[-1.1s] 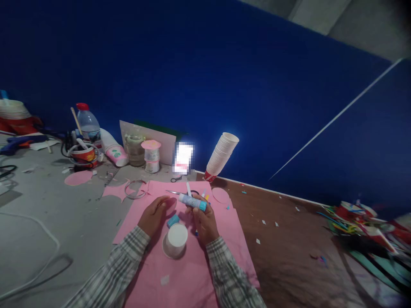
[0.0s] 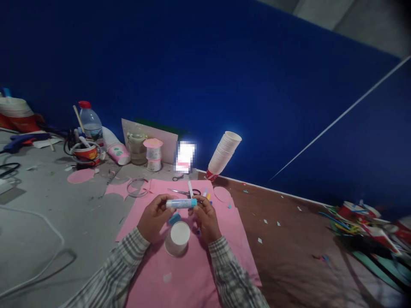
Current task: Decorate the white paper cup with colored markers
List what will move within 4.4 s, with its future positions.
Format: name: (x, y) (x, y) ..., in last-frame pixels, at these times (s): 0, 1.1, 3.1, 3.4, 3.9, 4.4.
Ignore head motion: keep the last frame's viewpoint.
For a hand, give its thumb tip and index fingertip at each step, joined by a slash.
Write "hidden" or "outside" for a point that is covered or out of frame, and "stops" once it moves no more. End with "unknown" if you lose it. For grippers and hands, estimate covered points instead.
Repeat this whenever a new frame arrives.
white and blue glue stick: (182, 204) (183, 205) (181, 205) (181, 206) (181, 205) (198, 199)
right hand: (194, 207)/(193, 197) (194, 205)/(192, 200) (198, 200)/(192, 212) (198, 199)/(192, 213) (198, 202)/(189, 205) (204, 200)/(203, 198)

